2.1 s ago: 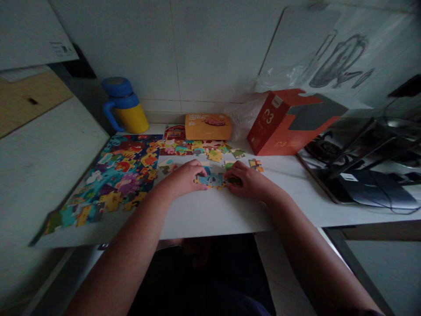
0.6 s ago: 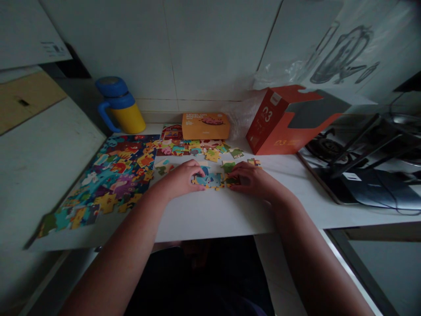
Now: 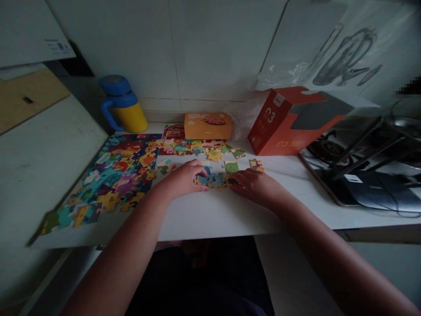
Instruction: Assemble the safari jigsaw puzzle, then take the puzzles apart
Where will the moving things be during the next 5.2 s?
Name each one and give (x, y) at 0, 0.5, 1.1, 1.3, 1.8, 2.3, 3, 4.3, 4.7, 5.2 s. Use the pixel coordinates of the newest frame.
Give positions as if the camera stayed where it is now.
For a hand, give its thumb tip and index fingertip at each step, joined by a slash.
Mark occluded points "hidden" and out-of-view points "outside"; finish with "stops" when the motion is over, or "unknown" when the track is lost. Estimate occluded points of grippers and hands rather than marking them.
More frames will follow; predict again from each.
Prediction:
pink and teal striped puzzle piece: hidden hidden hidden hidden hidden (199, 177) (199, 177) (170, 189) (172, 188) (188, 177)
green and orange puzzle piece: (232, 181) (229, 180) (230, 178) (230, 178) (230, 178) hidden hidden (231, 190) stops
left hand: (207, 189)/(207, 179) (206, 188)/(207, 177) (208, 187)/(209, 177) (209, 186)/(210, 176) (209, 187)/(210, 177) (208, 183)/(207, 181) (208, 239)/(205, 234) (169, 198)/(171, 185) (174, 187)/(173, 181) (188, 170)/(188, 167)
right hand: (233, 187)/(229, 178) (233, 184)/(227, 180) (234, 188)/(228, 179) (235, 188)/(227, 180) (234, 188)/(226, 183) (225, 190)/(222, 177) (220, 190)/(221, 178) (226, 199)/(232, 187) stops

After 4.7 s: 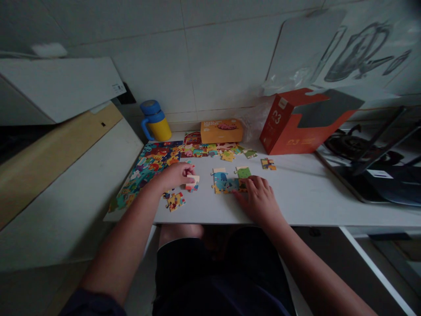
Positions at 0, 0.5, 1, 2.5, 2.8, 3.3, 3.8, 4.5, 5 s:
pink and teal striped puzzle piece: (193, 183) (205, 174) stops
yellow and red puzzle piece: (174, 201) (174, 201) (174, 201) (174, 201) (174, 201) (174, 201) (174, 201) (181, 201) (197, 198)
left hand: (194, 181)/(193, 177) (205, 168)/(205, 166) (207, 170)/(206, 169) (177, 148)/(178, 151) (141, 175)/(142, 177) (122, 213)/(120, 206) (131, 213)/(130, 208) (181, 207)/(179, 200) (199, 204)/(192, 201)

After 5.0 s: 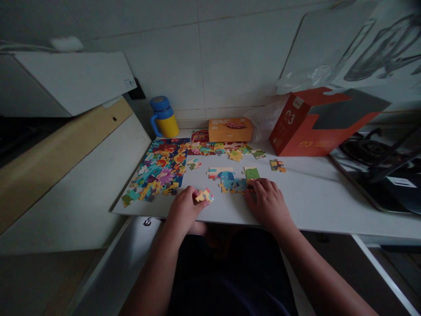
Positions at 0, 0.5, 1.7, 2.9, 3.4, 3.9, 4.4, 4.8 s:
yellow and red puzzle piece: (203, 196) (209, 183) (218, 186) stops
green and turquoise puzzle piece: (130, 197) (130, 197) (130, 197) (132, 195) (125, 202) (128, 198) (187, 188) (195, 182)
left hand: (206, 202)/(198, 199) (214, 187)/(207, 176) (216, 185)/(216, 186) (131, 202)/(130, 194) (127, 204)/(120, 200) (124, 195)/(120, 194) (186, 190)/(181, 186) (191, 184)/(186, 177)

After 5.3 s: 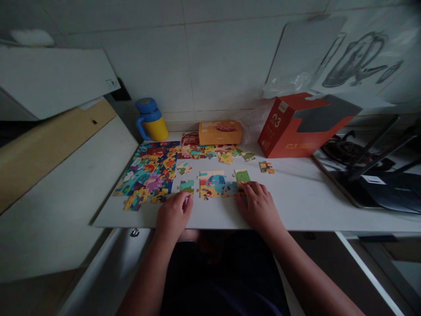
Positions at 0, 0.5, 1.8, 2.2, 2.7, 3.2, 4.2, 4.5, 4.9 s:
yellow and blue puzzle piece: (133, 203) (133, 203) (133, 203) (133, 203) (133, 203) (133, 203) (133, 201) (130, 199) (124, 198)
left hand: (190, 198)/(190, 198) (196, 201)/(199, 194) (192, 195)/(195, 196) (186, 174)/(184, 169) (186, 170)/(181, 165) (183, 172)/(185, 168) (143, 202)/(132, 202) (143, 200)/(135, 201) (140, 196)/(137, 193)

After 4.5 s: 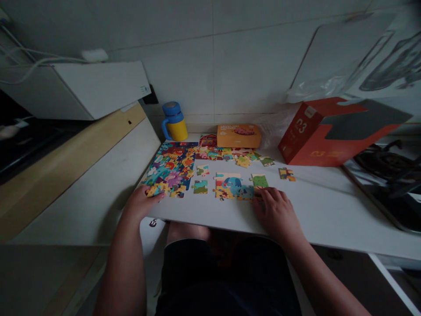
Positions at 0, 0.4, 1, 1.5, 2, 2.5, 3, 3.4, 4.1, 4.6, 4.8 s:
yellow and blue puzzle piece: (153, 190) (150, 189) (180, 192) (161, 188) (156, 183) (157, 182) (160, 182) stops
yellow puzzle piece with dark marks: (163, 188) (166, 188) (197, 202) stops
left hand: (164, 193)/(157, 193) (163, 189)/(159, 186) (189, 196)/(186, 193) (169, 192)/(165, 183) (159, 187)/(156, 181) (158, 187)/(155, 178) (162, 188)/(157, 176) stops

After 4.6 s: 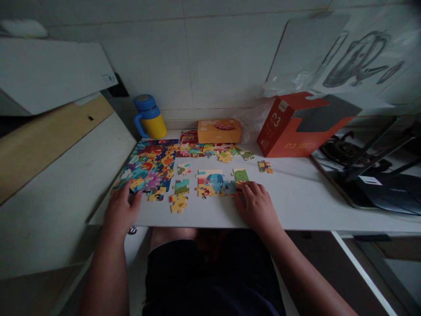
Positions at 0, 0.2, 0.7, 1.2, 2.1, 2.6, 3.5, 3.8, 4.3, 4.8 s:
teal and cream puzzle piece: hidden hidden hidden (128, 172) (133, 165) (135, 162) (204, 160) (229, 170) (231, 170) (228, 173)
left hand: (140, 191)/(133, 179) (140, 192)/(133, 179) (140, 192)/(133, 179) (140, 192)/(134, 179) (144, 160)/(131, 163) (147, 159)/(135, 163) (198, 158)/(197, 155) (225, 170)/(229, 167) (230, 175)/(234, 167) (229, 179)/(230, 171)

